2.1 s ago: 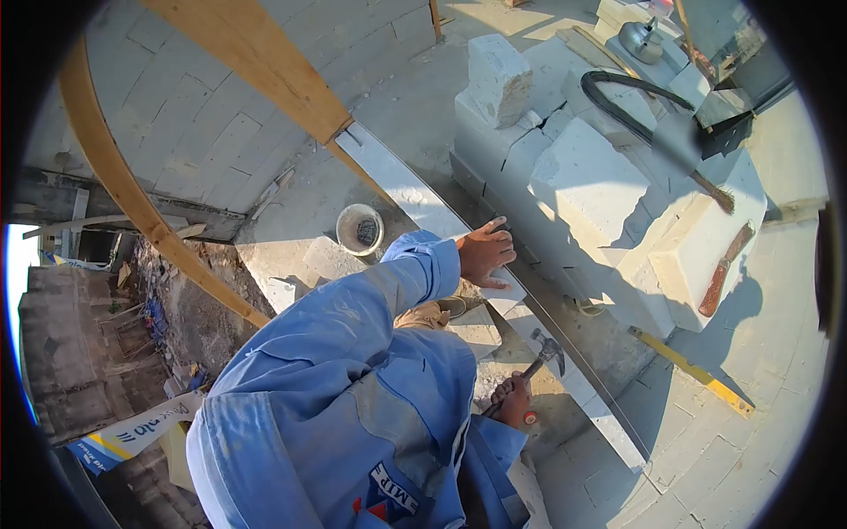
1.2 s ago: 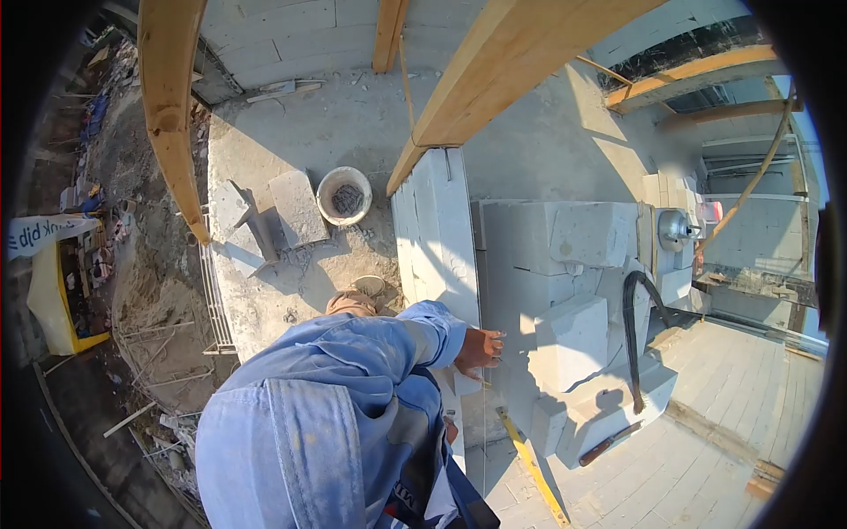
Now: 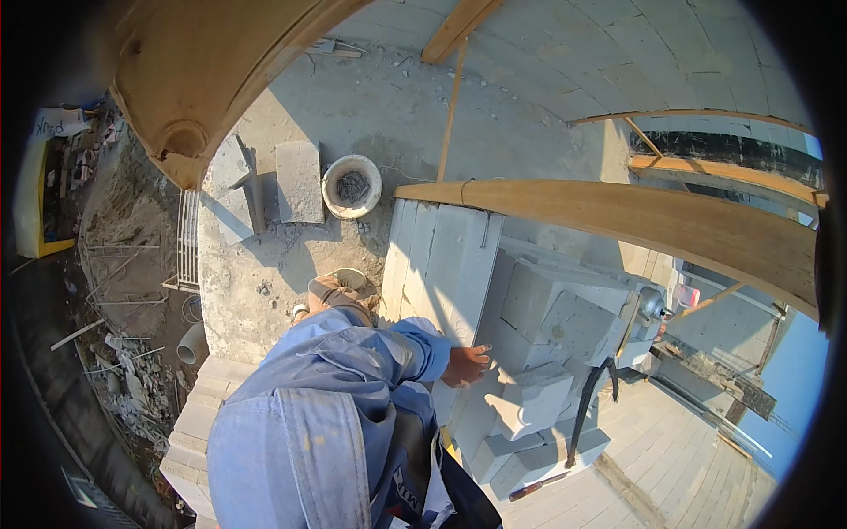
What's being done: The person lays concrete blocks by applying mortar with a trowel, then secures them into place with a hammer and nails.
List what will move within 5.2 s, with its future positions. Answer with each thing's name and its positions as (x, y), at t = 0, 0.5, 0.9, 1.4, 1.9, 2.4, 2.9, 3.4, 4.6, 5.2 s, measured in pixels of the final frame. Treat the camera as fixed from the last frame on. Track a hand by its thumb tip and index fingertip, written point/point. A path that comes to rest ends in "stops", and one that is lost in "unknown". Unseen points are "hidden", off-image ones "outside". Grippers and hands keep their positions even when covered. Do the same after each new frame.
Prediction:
claw hammer: hidden hidden hidden (401, 456) (418, 448) (421, 431) (536, 419) (534, 405) (535, 406) (536, 412)
left hand: (467, 386)/(473, 374) (467, 384)/(472, 372) (470, 387)/(471, 372) (468, 390)/(471, 372) (462, 408)/(465, 392) (462, 407)/(463, 394) (492, 346)/(501, 334) (478, 330)/(486, 317) stops
right hand: (442, 411)/(439, 418) (445, 413)/(442, 418) (435, 422)/(433, 427) (388, 463)/(383, 463) (408, 467)/(412, 464) (415, 448)/(412, 449) (529, 439)/(535, 441) (543, 403)/(554, 406) (544, 408)/(553, 409) (437, 443)/(442, 442)

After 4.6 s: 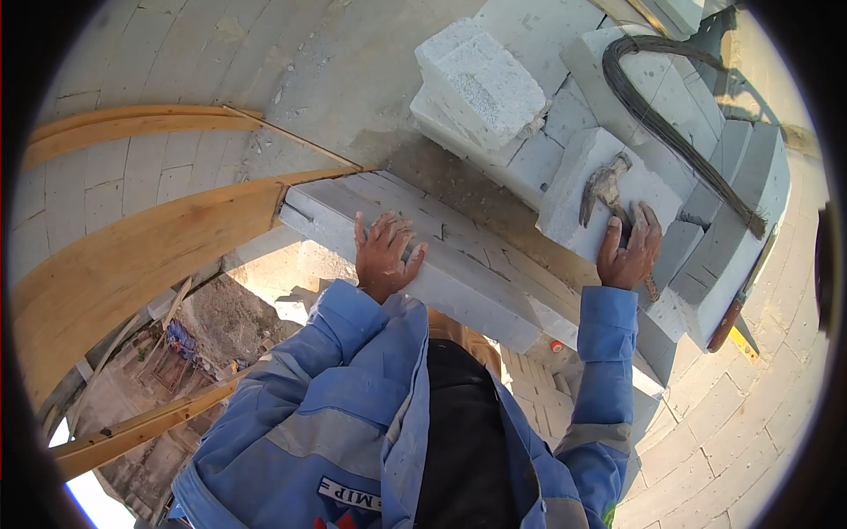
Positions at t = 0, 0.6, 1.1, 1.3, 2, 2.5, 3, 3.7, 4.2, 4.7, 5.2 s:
left hand: (420, 247)/(412, 237) (421, 246)/(408, 233) (478, 305)/(473, 277) (512, 382)/(527, 361) (501, 373)/(505, 347) (488, 373)/(492, 349) (496, 349)/(491, 335) (534, 465)/(540, 446) (612, 402)/(607, 388) (628, 288)/(623, 272) (605, 242)/(594, 225)
right hand: (617, 219)/(635, 203) (546, 364)/(555, 356) (524, 424)/(522, 420) (511, 430)/(508, 426) (517, 434)/(514, 430) (513, 440)/(510, 435) (520, 502)/(520, 493) outside outside (587, 488)/(581, 487) (579, 457)/(571, 458)

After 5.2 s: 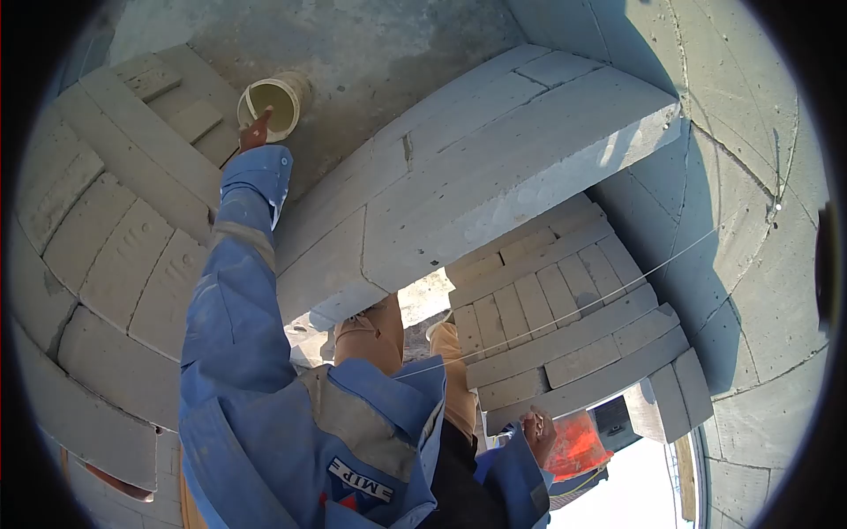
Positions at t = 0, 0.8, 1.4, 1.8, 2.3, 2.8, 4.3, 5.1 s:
small white pail with red label: (271, 108) outside outside outside (547, 528) (554, 523) (604, 496) (603, 479)
red mortar bucket with yellow handle: (572, 446) (572, 446) (572, 446) (572, 446) (572, 446) (572, 446) (572, 446) (506, 505)
left hand: (272, 112)/(259, 115) outside outside outside outside outside outside/(621, 526) outside/(617, 513)
right hand: (529, 413)/(530, 409) (532, 441)/(535, 429) outside (543, 517)/(538, 509) outside/(550, 528) (568, 518)/(567, 509) (553, 500)/(562, 497) outside

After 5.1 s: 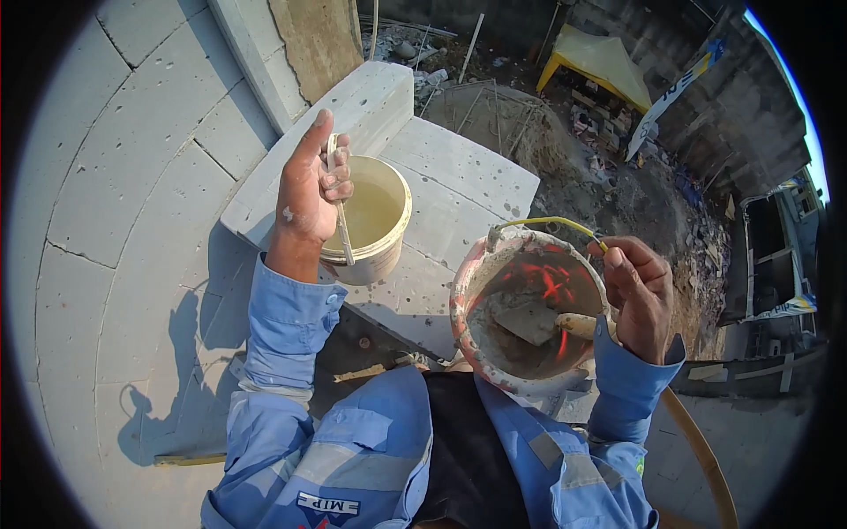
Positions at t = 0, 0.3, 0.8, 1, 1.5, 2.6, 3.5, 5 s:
small white pail with red label: (364, 218) (425, 166) (441, 152) stops
red mortar bucket with yellow handle: (529, 312) (552, 353) (429, 301) (403, 306) (409, 291) (450, 287) (451, 300) (451, 305)
wooden-handled trowel: (556, 321) (556, 321) (556, 321) (556, 321) (556, 321) (458, 272) (496, 291) (442, 271)
left hand: (315, 112)/(341, 137) (413, 61)/(409, 85) (401, 118)/(399, 131) (316, 239)/(346, 212) (353, 260)/(325, 248) (439, 316)/(391, 299) (473, 288)/(422, 273) (458, 322)/(408, 306)
right hand: (613, 251)/(596, 251) (604, 300)/(592, 305) (488, 265)/(489, 273) (439, 247)/(436, 251) (386, 179)/(390, 178) (470, 252)/(453, 236) (516, 283)/(499, 282) (480, 241)/(465, 242)

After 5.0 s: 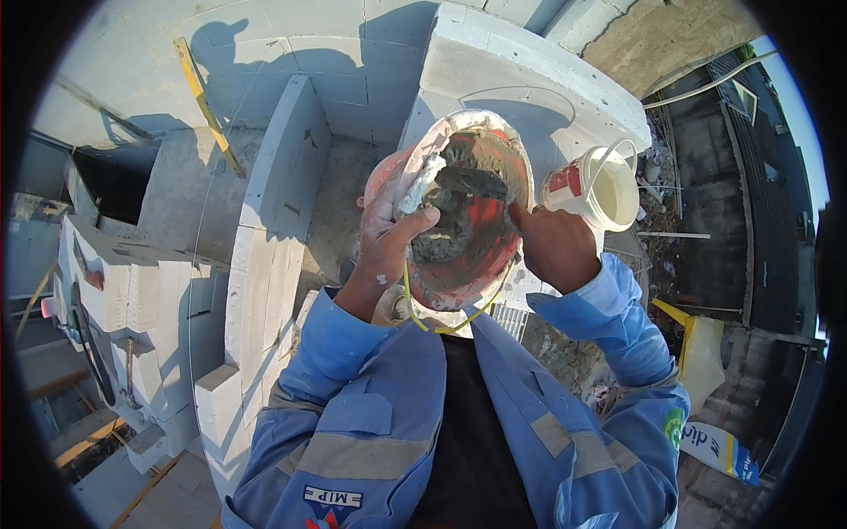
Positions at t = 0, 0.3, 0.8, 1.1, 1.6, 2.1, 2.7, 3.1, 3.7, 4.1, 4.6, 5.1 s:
red mortar bucket with yellow handle: (453, 212) (455, 217) (416, 227) (422, 235) (407, 237) (408, 242) (418, 226) (453, 220) (466, 224) (469, 224) (466, 226) (465, 232)
wooden-handled trowel: (487, 190) (463, 202) (528, 186) hidden hidden hidden (487, 255) (491, 211) (465, 269) (479, 227) (474, 243) (464, 260)
left hand: (438, 217)/(436, 163) (444, 221)/(438, 167) (469, 244)/(456, 176) (492, 262)/(482, 189) (467, 251)/(447, 178) (469, 257)/(454, 184) (431, 227)/(422, 171) (437, 222)/(435, 167) (460, 242)/(455, 190) (452, 231)/(450, 178) (453, 243)/(445, 188) (446, 247)/(439, 192)
right hand: (527, 238)/(521, 223) (489, 233)/(495, 223) (546, 233)/(541, 210) (514, 284)/(505, 271) (516, 293)/(501, 265) (542, 236)/(526, 209) (510, 287)/(502, 262) (524, 264)/(517, 235) (476, 289)/(477, 290) (492, 266)/(496, 249) (515, 281)/(500, 258) (493, 294)/(478, 288)

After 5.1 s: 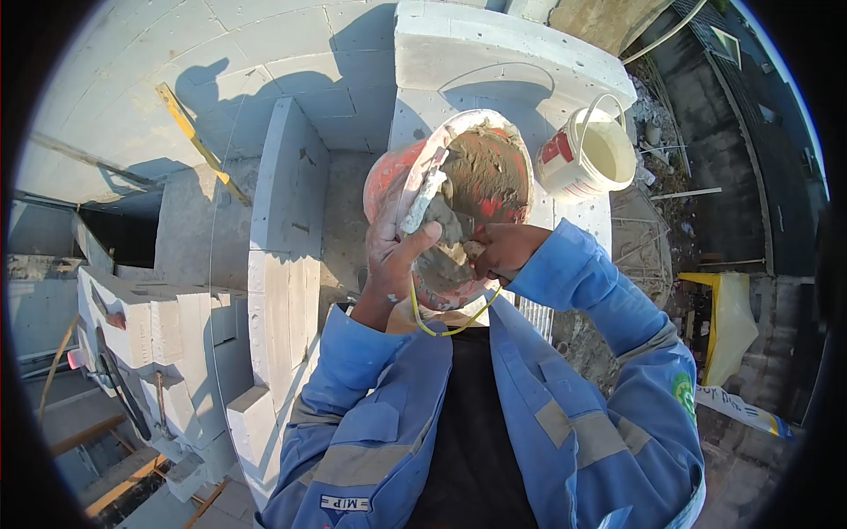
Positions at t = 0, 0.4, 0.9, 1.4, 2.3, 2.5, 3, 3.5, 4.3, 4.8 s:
wooden-handled trowel: (463, 243) (451, 236) (475, 166) (462, 215) (453, 252) (455, 261) (460, 192) (479, 154) (475, 152) (498, 191)
left hand: (433, 228)/(419, 178) (394, 214)/(381, 167) (415, 226)/(401, 174) (430, 229)/(423, 178) (413, 214)/(405, 164) (412, 212)/(404, 161) (421, 225)/(417, 168) (429, 231)/(429, 177) (426, 211)/(424, 161) (445, 229)/(444, 180)
right hand: (497, 273)/(482, 269) (477, 266)/(468, 250) (496, 211)/(497, 191) (492, 244)/(493, 232) (475, 280)/(462, 266) (480, 279)/(463, 253) (485, 237)/(486, 216) (499, 205)/(500, 192) (496, 199)/(497, 178) (524, 234)/(522, 217)

